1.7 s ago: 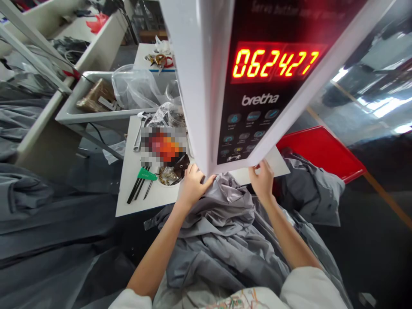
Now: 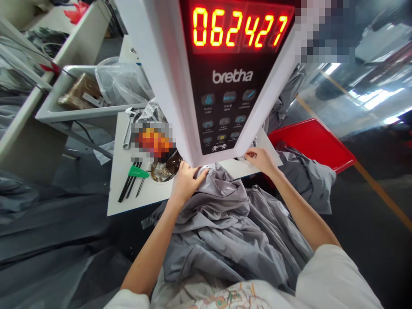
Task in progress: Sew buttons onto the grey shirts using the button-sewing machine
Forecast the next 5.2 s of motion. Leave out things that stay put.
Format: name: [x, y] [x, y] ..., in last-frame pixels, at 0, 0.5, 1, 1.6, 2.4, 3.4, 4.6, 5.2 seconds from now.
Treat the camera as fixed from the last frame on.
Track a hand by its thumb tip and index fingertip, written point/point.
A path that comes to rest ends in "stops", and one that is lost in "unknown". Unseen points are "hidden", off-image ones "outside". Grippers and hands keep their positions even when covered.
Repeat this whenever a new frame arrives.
grey shirt: [220, 220] [220, 220] [220, 219] [221, 219] [216, 218] [210, 219] [214, 220] [219, 221]
right hand: [245, 156]/[243, 156] [246, 153]/[245, 152] [246, 155]/[244, 154] [246, 154]/[245, 153] [216, 167]/[213, 168] [209, 167]/[207, 168] [224, 154]/[223, 155] unknown

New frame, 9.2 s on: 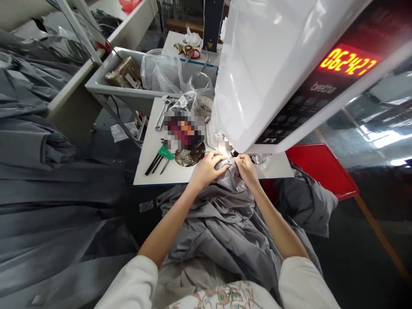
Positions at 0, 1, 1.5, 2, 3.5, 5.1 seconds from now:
grey shirt: [225, 215] [223, 222] [224, 219] [223, 215] [236, 221] [243, 225]
left hand: [228, 166]/[227, 160] [227, 167]/[227, 160] [229, 168]/[227, 157] [225, 156]/[220, 164] [230, 177]/[224, 185] [231, 202]/[237, 200]
right hand: [235, 156]/[236, 160] [234, 158]/[235, 162] [235, 157]/[236, 161] [239, 150]/[239, 158] [240, 190]/[236, 190] [270, 137]/[269, 141]

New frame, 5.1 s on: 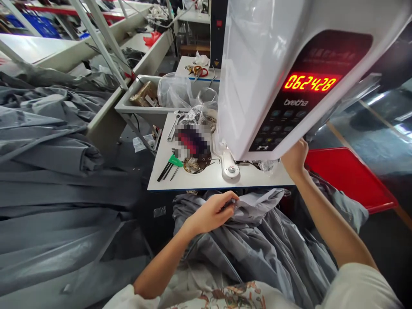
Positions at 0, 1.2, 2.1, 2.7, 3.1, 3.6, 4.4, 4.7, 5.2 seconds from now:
grey shirt: [245, 232] [234, 221] [237, 215] [234, 218] [239, 218] [240, 216] [242, 219] [241, 217] [240, 216]
left hand: [232, 208]/[239, 206] [226, 177]/[224, 182] [226, 167]/[225, 169] [226, 169]/[230, 170] [233, 172]/[230, 169] stops
right hand: [273, 143]/[272, 147] [239, 175]/[238, 178] [238, 166]/[241, 173] [239, 167]/[238, 171] [257, 163]/[254, 163] [268, 165]/[264, 165] stops

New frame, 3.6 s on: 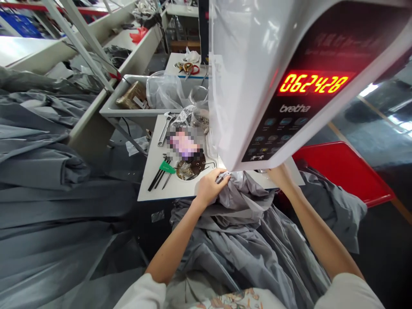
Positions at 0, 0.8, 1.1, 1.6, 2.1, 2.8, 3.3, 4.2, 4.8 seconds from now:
right hand: [266, 166]/[262, 166] [267, 165]/[264, 164] [266, 166]/[265, 164] [268, 166]/[265, 166] [265, 166]/[261, 169] [272, 165]/[269, 166] [242, 174]/[239, 175] [231, 173]/[231, 172] [231, 173]/[232, 174]

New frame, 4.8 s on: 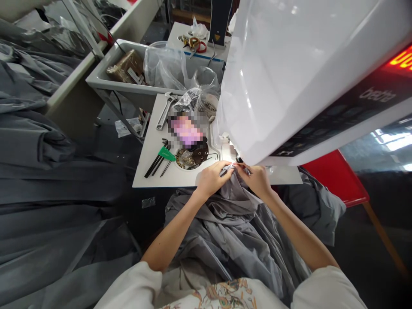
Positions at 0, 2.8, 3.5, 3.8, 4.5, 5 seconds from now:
right hand: [237, 166]/[236, 167] [266, 149]/[265, 152] [239, 168]/[233, 168] [237, 168]/[233, 167] [237, 175]/[230, 170] [239, 162]/[239, 166]

